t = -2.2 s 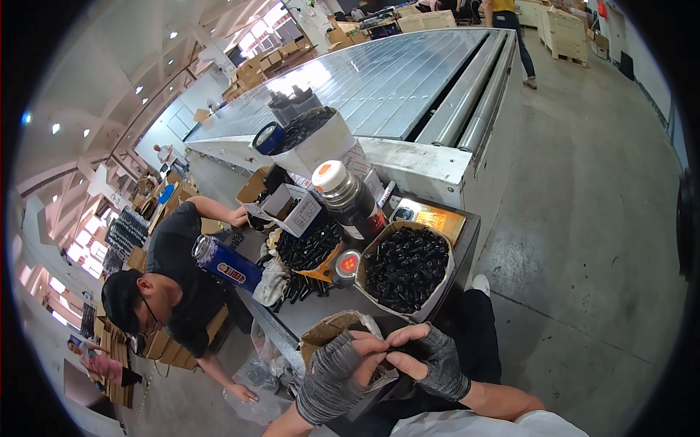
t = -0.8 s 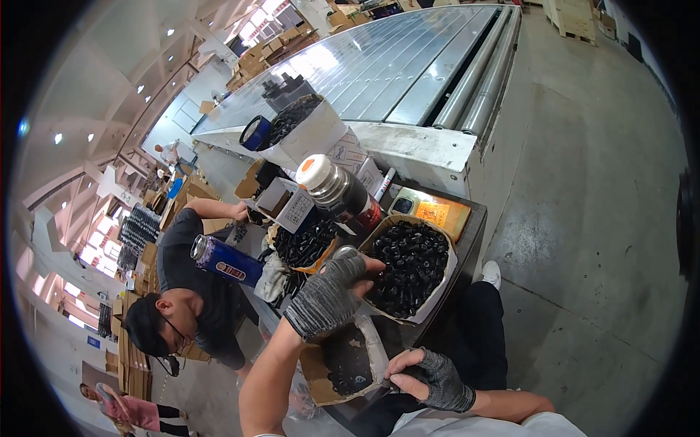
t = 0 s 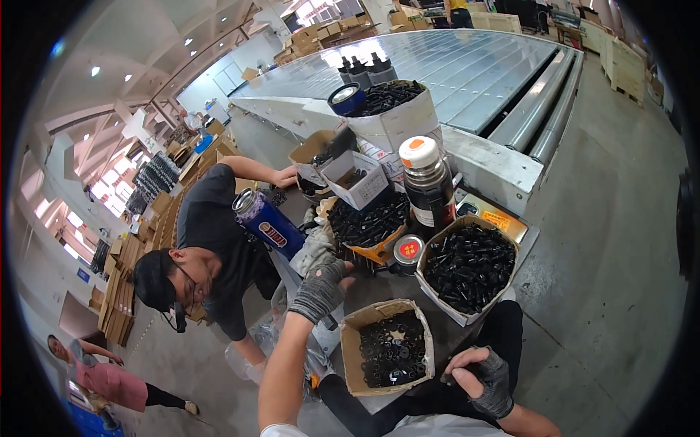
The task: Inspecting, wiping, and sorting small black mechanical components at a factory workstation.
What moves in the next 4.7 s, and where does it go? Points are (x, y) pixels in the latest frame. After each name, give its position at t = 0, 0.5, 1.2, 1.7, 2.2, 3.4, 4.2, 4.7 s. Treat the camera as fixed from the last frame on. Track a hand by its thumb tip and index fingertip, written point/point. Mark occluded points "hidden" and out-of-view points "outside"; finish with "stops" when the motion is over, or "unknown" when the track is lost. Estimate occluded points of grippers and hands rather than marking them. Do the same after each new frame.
small black bolt: (448, 379) (448, 380) (453, 384) (456, 387) (431, 380) (455, 372) (468, 371) (467, 373)
left hand: (351, 281)/(350, 266) (369, 281)/(368, 269) (368, 292)/(366, 268) (372, 287)/(368, 276) (381, 345)/(383, 332) (443, 404)/(456, 388) (387, 367)/(392, 345) (381, 359)/(391, 340)
right hand: (455, 371)/(461, 366) (457, 371)/(463, 366) (461, 376)/(467, 371) (464, 379)/(470, 373) (436, 386)/(443, 367) (466, 374)/(434, 366) (464, 374)/(453, 372) (460, 379)/(452, 376)

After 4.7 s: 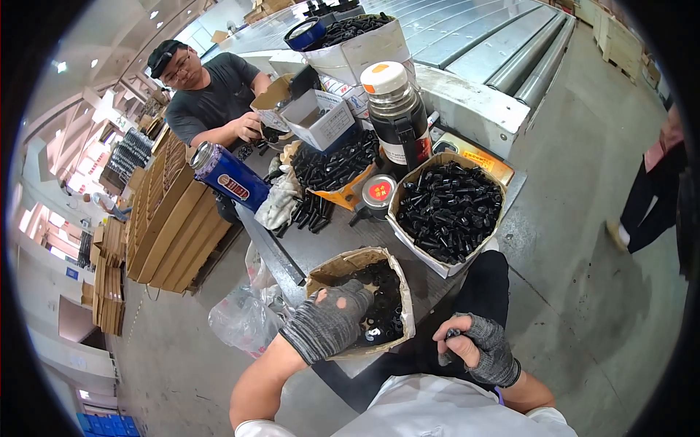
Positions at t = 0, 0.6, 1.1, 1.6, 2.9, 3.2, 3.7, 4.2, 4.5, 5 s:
small black bolt: (452, 334) (400, 313) (376, 294) (375, 290) (377, 284) (379, 275) (373, 286) (371, 286) (378, 274) (375, 275)
small black washer: hidden (344, 298) (353, 291) (351, 289) (354, 283) (353, 281) (349, 276) (346, 268) hidden hidden
left hand: (357, 318)/(366, 296) (342, 307)/(343, 290) (339, 296)/(345, 282) (338, 294)/(343, 284) (337, 282)/(342, 275) (337, 280)/(345, 270) (334, 276)/(340, 267) (336, 273)/(341, 264) (328, 272)/(331, 261) (328, 273)/(326, 261)
right hand: (445, 341)/(435, 337) (401, 326)/(398, 306) (376, 304)/(377, 284) (372, 295)/(381, 284) (371, 278)/(364, 274) (372, 274)/(362, 269) (369, 281)/(358, 270) (368, 283)/(353, 265) (371, 275)/(357, 260) (369, 274)/(356, 265)

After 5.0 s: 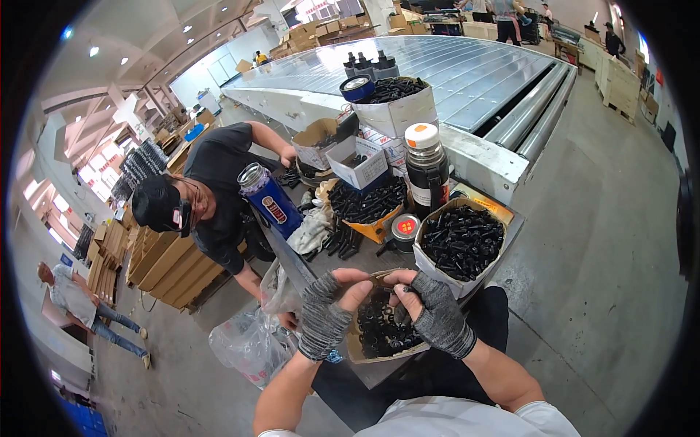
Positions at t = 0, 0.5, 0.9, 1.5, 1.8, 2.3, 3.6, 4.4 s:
small black bolt: (404, 290) (401, 295) (400, 295) (395, 286) (399, 289) (400, 286) hidden (380, 278)
left hand: (365, 285)/(362, 277) (372, 284)/(372, 277) (369, 287)/(372, 281) (385, 296)/(385, 277) (391, 300)/(390, 281) (380, 293)/(379, 277) (388, 301)/(386, 290) (362, 285)/(365, 269)
right hand: (399, 288)/(388, 281) (397, 290)/(388, 280) (395, 290)/(389, 280) (407, 281)/(396, 276) (405, 292)/(394, 283) (404, 289)/(391, 275) (386, 305)/(383, 290) (392, 283)/(390, 276)

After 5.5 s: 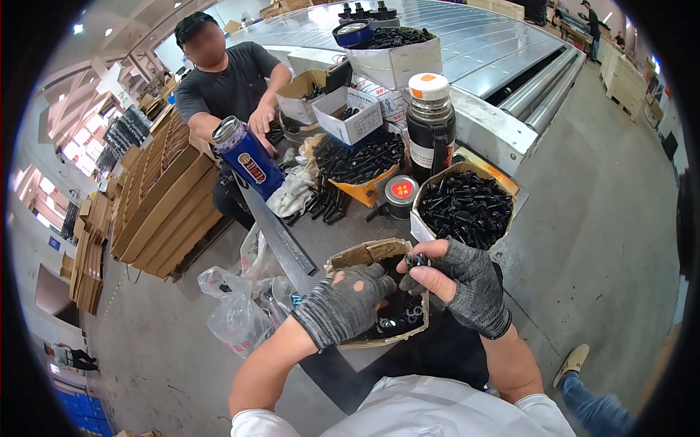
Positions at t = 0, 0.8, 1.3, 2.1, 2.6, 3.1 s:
small black bolt: (417, 261) (412, 276) (400, 276) (407, 263) hidden hidden
left hand: (382, 303)/(391, 290) (374, 285)/(378, 275) (383, 272)/(384, 265) (394, 280)/(397, 263) (382, 286)/(385, 274) (388, 271)/(386, 262)
right hand: (418, 273)/(411, 257) (414, 287)/(408, 269) (401, 288)/(399, 269) (407, 277)/(399, 257) (391, 300)/(387, 268) (408, 303)/(415, 278)

